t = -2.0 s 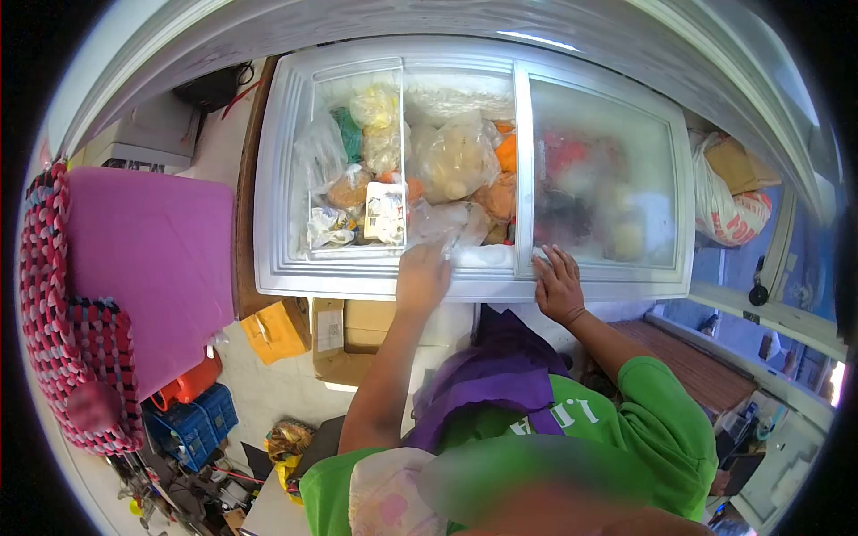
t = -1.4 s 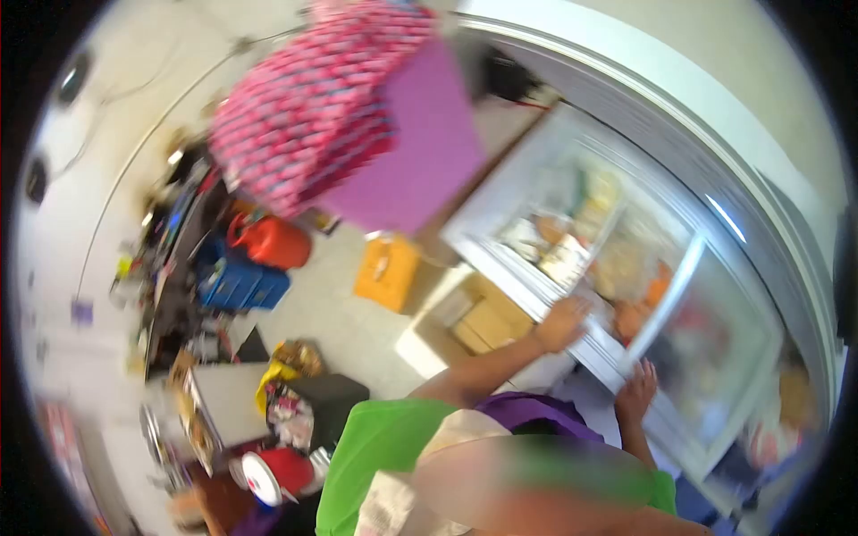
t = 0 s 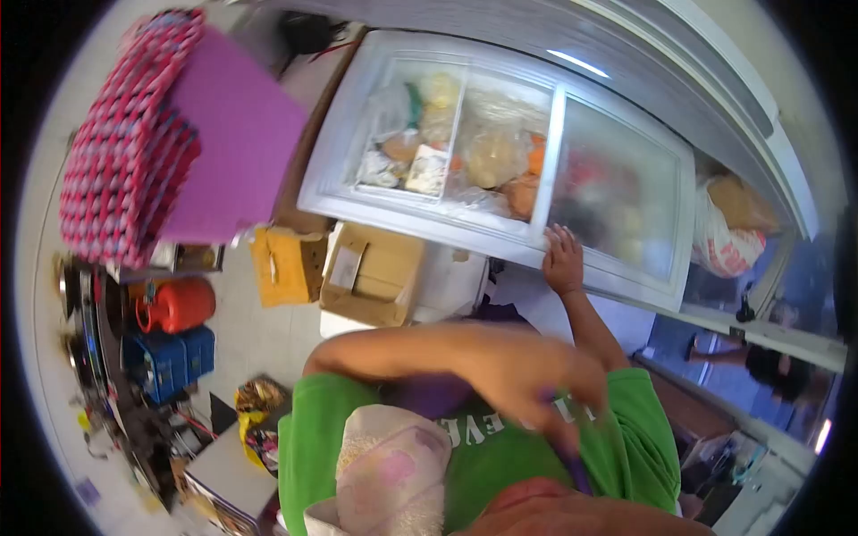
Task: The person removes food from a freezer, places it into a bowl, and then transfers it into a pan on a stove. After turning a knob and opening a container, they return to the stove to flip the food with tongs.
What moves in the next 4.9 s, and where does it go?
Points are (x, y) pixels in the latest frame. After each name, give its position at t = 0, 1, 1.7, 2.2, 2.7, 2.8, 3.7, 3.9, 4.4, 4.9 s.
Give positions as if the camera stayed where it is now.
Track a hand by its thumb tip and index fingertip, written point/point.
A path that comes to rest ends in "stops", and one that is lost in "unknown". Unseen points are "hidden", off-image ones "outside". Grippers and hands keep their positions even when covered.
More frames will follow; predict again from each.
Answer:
stack of orange empanadas: (536, 154) (536, 154) (530, 152) (537, 149) (530, 148) (530, 148) (526, 143) (529, 145) (519, 143) (462, 128)
left hand: (568, 439)/(590, 412) (442, 199)/(434, 180) (439, 199)/(434, 182) (439, 200)/(435, 181) (440, 198)/(435, 181) (440, 198)/(435, 181) (441, 199)/(436, 183) (440, 199)/(435, 183) (439, 199)/(434, 181) (439, 126)/(443, 129)
right hand: (553, 252)/(552, 232) (468, 168)/(470, 162) (532, 158)/(540, 165) (533, 158)/(533, 157) (542, 165)/(541, 166) (541, 164)/(539, 164) (537, 140)/(540, 148) (535, 143)/(543, 154) (522, 139)/(516, 144) (478, 134)/(470, 130)

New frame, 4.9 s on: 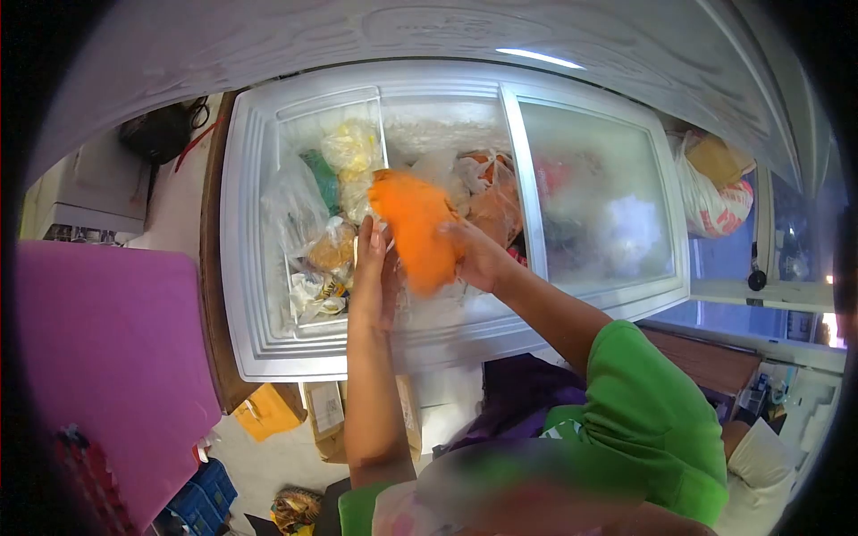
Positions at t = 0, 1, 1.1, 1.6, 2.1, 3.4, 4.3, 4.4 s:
white chest freezer lid: (463, 27) (463, 27) (463, 27) (463, 27) (463, 27) (463, 27) (460, 207) (468, 232)
stack of orange empanadas: (417, 228) (346, 210) (349, 212) (350, 216) (341, 215) (337, 501) hidden hidden
long orange empanada: hidden hidden hidden hidden hidden (383, 323) outside outside
left hand: (378, 235)/(380, 221) (325, 232)/(344, 210) (325, 232)/(345, 211) (327, 231)/(351, 210) (328, 228)/(348, 210) (290, 455)/(266, 370) outside outside
right hand: (441, 223)/(422, 212) (489, 186)/(489, 188) (485, 179)/(483, 180) (484, 200)/(490, 191) (485, 180)/(491, 180) (727, 266)/(799, 211) (517, 385)/(517, 360) (513, 387)/(515, 364)

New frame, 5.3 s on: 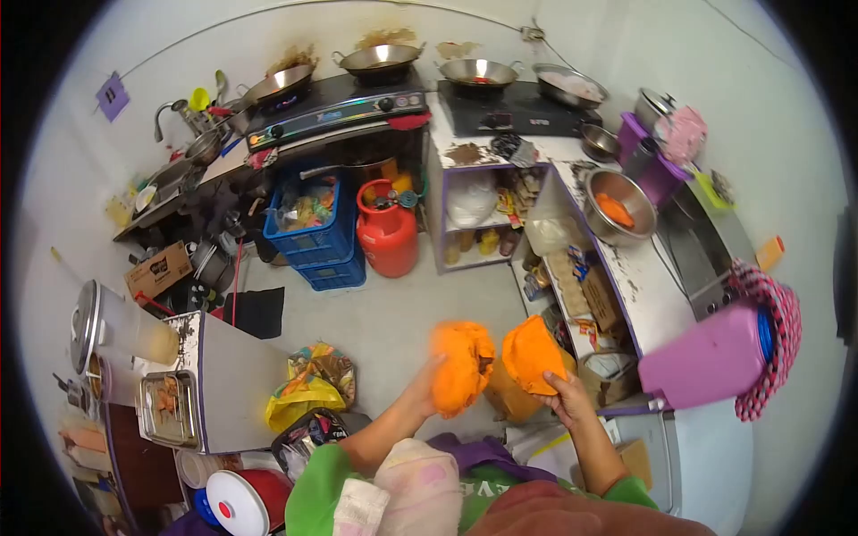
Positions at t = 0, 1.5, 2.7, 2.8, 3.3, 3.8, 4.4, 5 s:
stack of orange empanadas: (460, 366) (318, 170) (331, 167) (333, 168) (365, 151) (524, 177) (626, 209) (618, 230)
long orange empanada: (534, 355) (262, 84) (282, 92) stops
left hand: (444, 351)/(475, 349) (299, 148)/(315, 151) (311, 143)/(327, 150) (313, 145)/(329, 152) (355, 128)/(368, 139) (527, 144)/(535, 165) (637, 185)/(636, 200) (626, 213)/(622, 219)
right hand: (550, 372)/(543, 361) (272, 77)/(268, 75) (291, 90)/(292, 86) (283, 79)/(285, 76) (372, 124)/(390, 123) (552, 159)/(548, 164) (642, 182)/(643, 192) (647, 206)/(654, 212)

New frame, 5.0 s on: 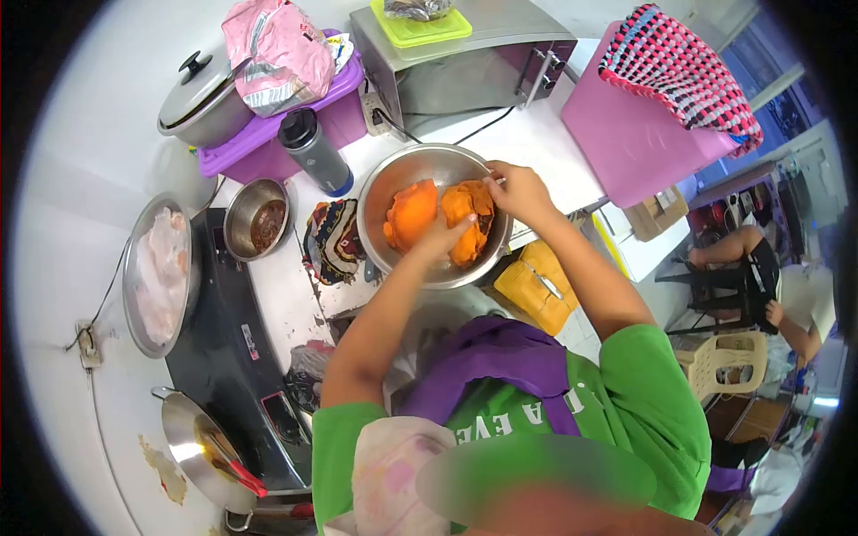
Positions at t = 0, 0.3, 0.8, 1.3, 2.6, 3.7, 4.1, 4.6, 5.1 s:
red-handled metal tongs: (231, 464) (231, 464) (231, 464) (231, 464) (237, 516) outside outside outside outside
left hand: (476, 217)/(449, 210) (472, 228)/(455, 214) (491, 225)/(463, 211) (523, 362)/(519, 359) (463, 515)/(456, 511) outside outside outside outside
right hand: (490, 183)/(491, 169) (543, 246)/(539, 235) (540, 299)/(529, 300) (516, 313)/(508, 310) (244, 532)/(252, 533) outside outside outside outside

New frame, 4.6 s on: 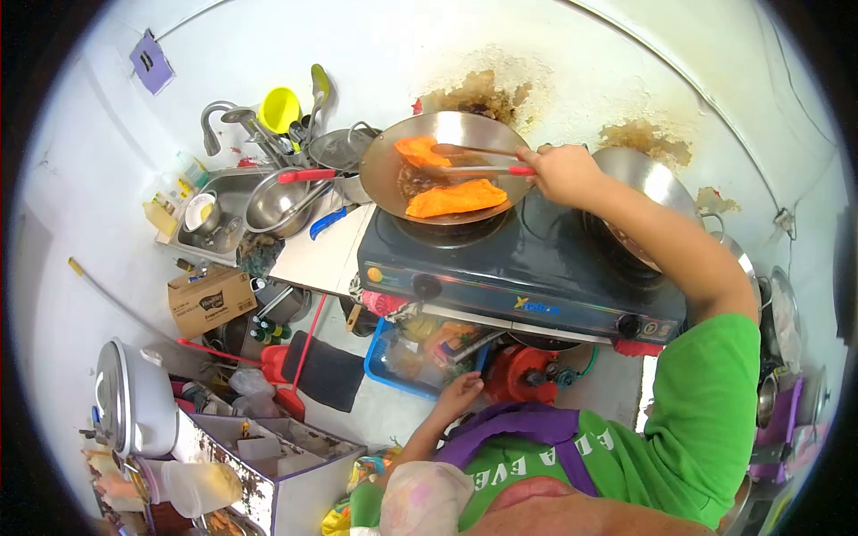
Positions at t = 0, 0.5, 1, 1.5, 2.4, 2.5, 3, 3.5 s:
rounded fried orange empanada: (421, 153) (445, 138) (454, 137) (467, 127) (433, 134) (431, 130) (432, 103) (436, 111)
red-handled metal tongs: (480, 161) (494, 153) (502, 154) (506, 145) (470, 144) (468, 145) (491, 134) (491, 142)
left hand: (483, 386)/(479, 374) (486, 386)/(484, 374) (488, 389)/(487, 375) (487, 388)/(487, 374) (478, 388)/(478, 376) (478, 388)/(477, 375) (478, 395)/(475, 379) (463, 403)/(460, 389)
right hand: (536, 178)/(524, 151) (539, 176)/(545, 174) (538, 180)/(542, 184) (538, 174)/(543, 181) (494, 167)/(507, 159) (496, 168)/(506, 158) (531, 175)/(535, 157) (538, 181)/(530, 175)

